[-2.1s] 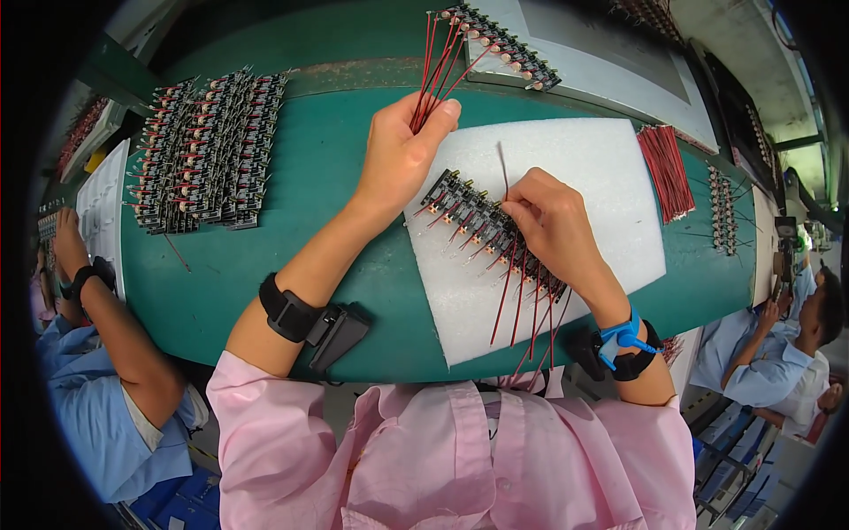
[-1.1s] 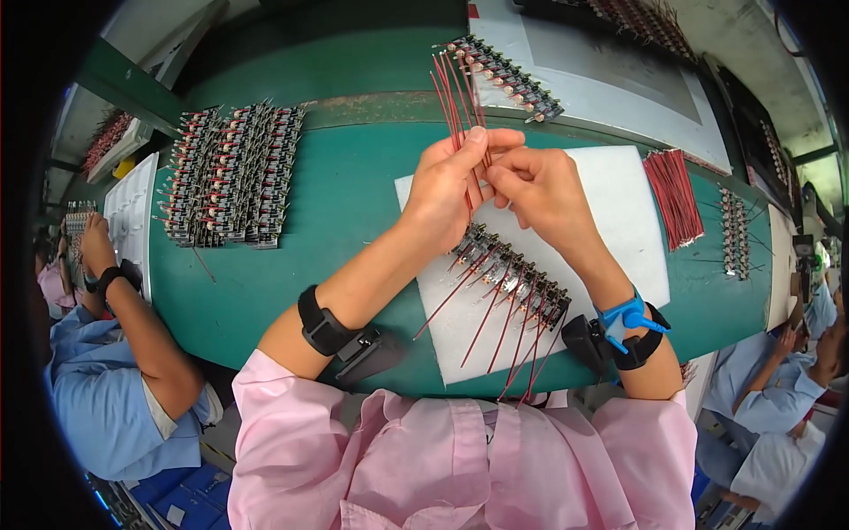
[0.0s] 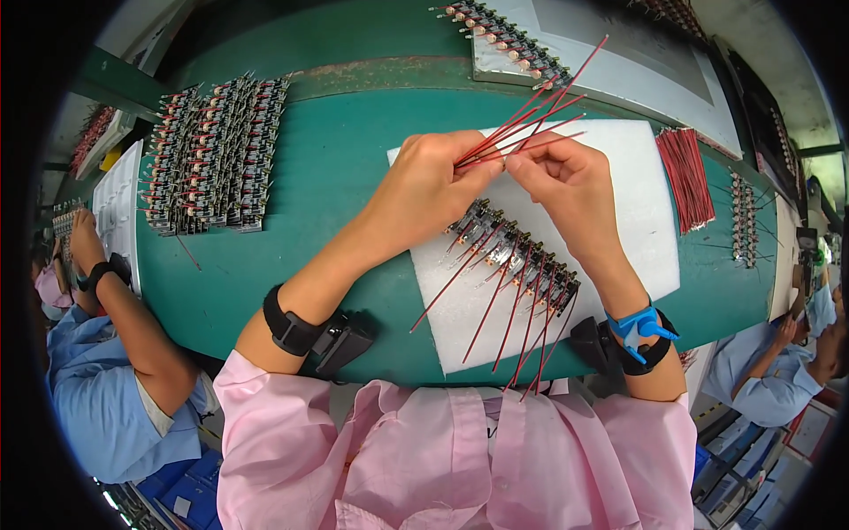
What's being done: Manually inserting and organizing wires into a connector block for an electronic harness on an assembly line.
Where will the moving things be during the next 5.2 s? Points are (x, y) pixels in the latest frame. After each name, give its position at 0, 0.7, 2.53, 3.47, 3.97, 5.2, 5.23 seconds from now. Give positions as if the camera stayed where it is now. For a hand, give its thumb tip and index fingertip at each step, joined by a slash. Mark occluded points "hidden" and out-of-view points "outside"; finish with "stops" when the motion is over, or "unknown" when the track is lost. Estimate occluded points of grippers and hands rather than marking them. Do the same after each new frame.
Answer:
bunch of red wires: (511, 130) (413, 75) (436, 77) (472, 84) (477, 96) stops
single red wire: (564, 93) (514, 127) (565, 147) (568, 153) (574, 158) (572, 177) (571, 176)
left hand: (501, 168)/(491, 167) (449, 93)/(418, 155) (454, 97)/(428, 150) (480, 112)/(447, 156) (491, 120)/(449, 170) (489, 122)/(454, 174) (489, 122)/(454, 174)
right hand: (508, 163)/(510, 163) (501, 200)/(506, 202) (510, 202)/(516, 207) stops

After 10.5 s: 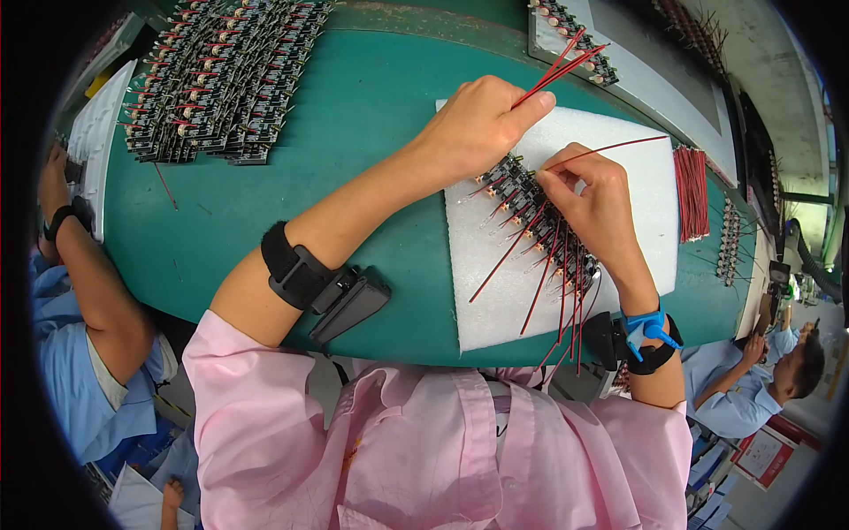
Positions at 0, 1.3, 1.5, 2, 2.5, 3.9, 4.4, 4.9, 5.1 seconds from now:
bunch of red wires: (553, 73) (556, 75) (557, 75) (560, 75) (558, 73) (508, 26) (539, 72) (535, 87) (521, 81)
single red wire: (604, 148) (608, 155) (602, 155) (602, 138) (601, 155) (555, 263) stops
single red wire: hidden hidden hidden hidden hidden (592, 55) (602, 59) (597, 92) (578, 103)
left hand: (552, 102)/(502, 134) (555, 101)/(503, 133) (553, 103)/(504, 135) (555, 105)/(506, 135) (552, 101)/(503, 133) (535, 34)/(555, 64) (545, 118)/(530, 124) (534, 138)/(519, 143) (525, 123)/(507, 131)
right hand: (547, 179)/(551, 175) (549, 178)/(550, 176) (547, 179)/(548, 177) (549, 181)/(554, 177) (548, 186)/(552, 179) (574, 118)/(569, 132) (567, 111)/(563, 123) (544, 141)/(543, 148) (532, 167)/(537, 173)

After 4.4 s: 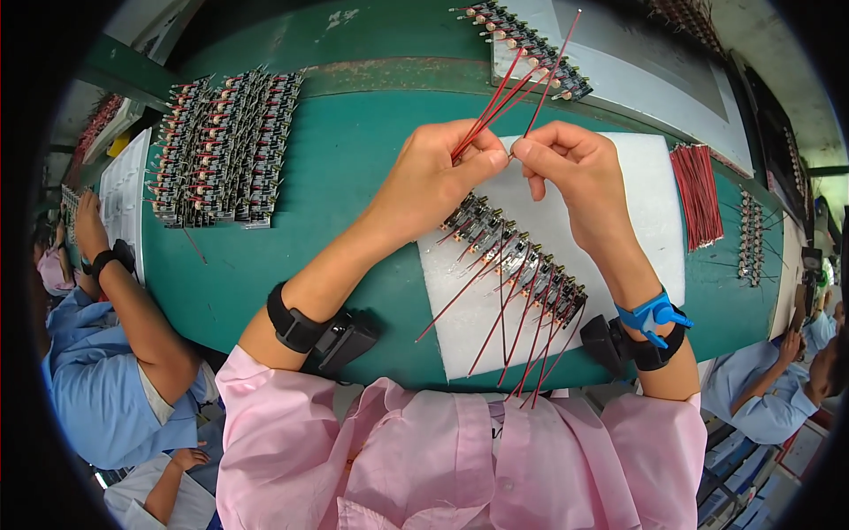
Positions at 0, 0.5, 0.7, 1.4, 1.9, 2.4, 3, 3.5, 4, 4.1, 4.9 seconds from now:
bunch of red wires: (491, 109) (492, 124) (480, 119) (479, 115) (488, 121) (491, 126) (497, 134) stops
single red wire: (550, 79) (548, 114) (535, 128) (526, 134) (533, 139) (533, 142) (525, 135) (506, 138) (505, 145) (511, 157) (511, 158)
left hand: (503, 155)/(492, 163) (497, 176)/(485, 182) (488, 162)/(474, 172) (482, 152)/(468, 162) (489, 169)/(468, 170) (487, 179)/(456, 172) (483, 192)/(455, 173) stops
right hand: (521, 144)/(521, 157) (508, 177)/(509, 184) (506, 202)/(513, 206) (503, 204)/(515, 208) (508, 203)/(516, 206) (508, 204)/(521, 205) (505, 203)/(516, 203) (506, 203)/(518, 203) (508, 203)/(519, 201) stops

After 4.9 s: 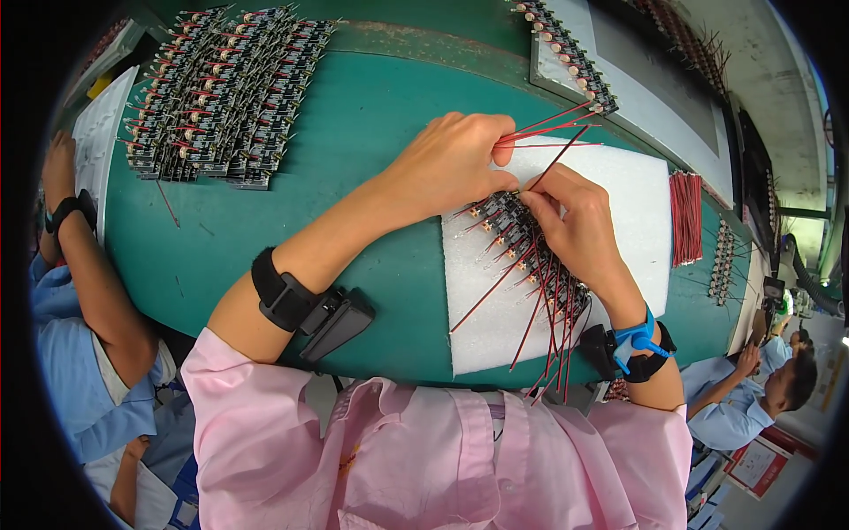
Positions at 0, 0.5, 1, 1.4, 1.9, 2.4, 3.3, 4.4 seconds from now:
bunch of red wires: (539, 129) (536, 132) (537, 132) (511, 92) (462, 79) (484, 60) (530, 111) (505, 111)
single red wire: (558, 156) (551, 163) (526, 210) (519, 218) (485, 271) stops
single red wire: hidden hidden hidden hidden hidden (575, 83) (589, 103) (563, 123)
left hand: (511, 183)/(487, 159) (509, 185)/(485, 161) (512, 186)/(487, 160) (525, 135)/(491, 140) (486, 70)/(513, 104) (520, 63)/(550, 98) (533, 161)/(522, 167) (498, 161)/(473, 159)
right hand: (531, 198)/(536, 193) (529, 199)/(534, 194) (530, 203)/(534, 199) (535, 209)/(529, 198) (545, 195)/(538, 185) (546, 146)/(543, 160) (549, 148)/(550, 162) (512, 179)/(519, 187)

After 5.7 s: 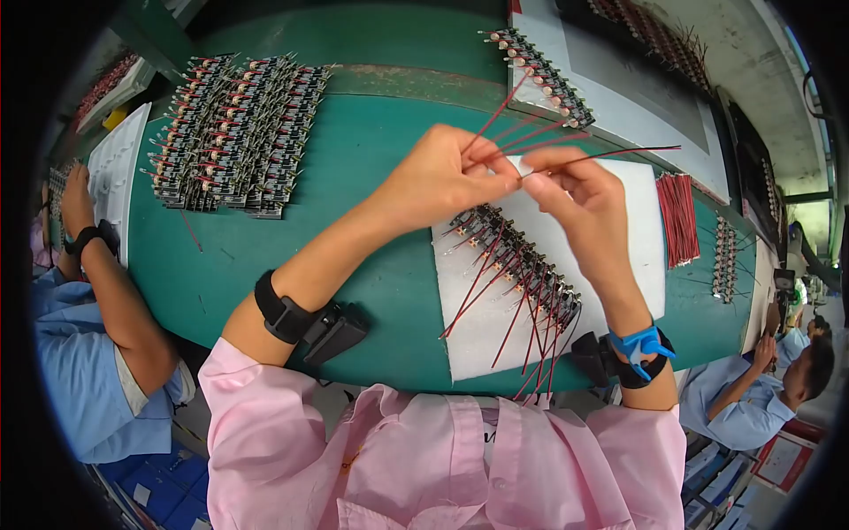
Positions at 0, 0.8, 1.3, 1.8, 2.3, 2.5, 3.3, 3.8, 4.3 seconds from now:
bunch of red wires: (504, 135) (506, 159) (496, 145) (485, 143) (497, 164) (475, 169) (467, 275) (472, 274) (474, 277)
single red wire: (600, 155) (583, 142) (585, 150) (554, 140) (549, 160) (556, 152) (544, 150) (551, 151) (550, 157)
left hand: (509, 181)/(505, 182) (507, 200)/(501, 205) (502, 193)/(492, 194) (484, 187)/(462, 185) (494, 194)/(451, 196) (480, 198)/(440, 191) (432, 261)/(468, 239) stops
right hand: (537, 175)/(539, 179) (522, 185)/(522, 190) (510, 188)/(511, 186) (506, 197)/(510, 200) (506, 202)/(517, 207) stops

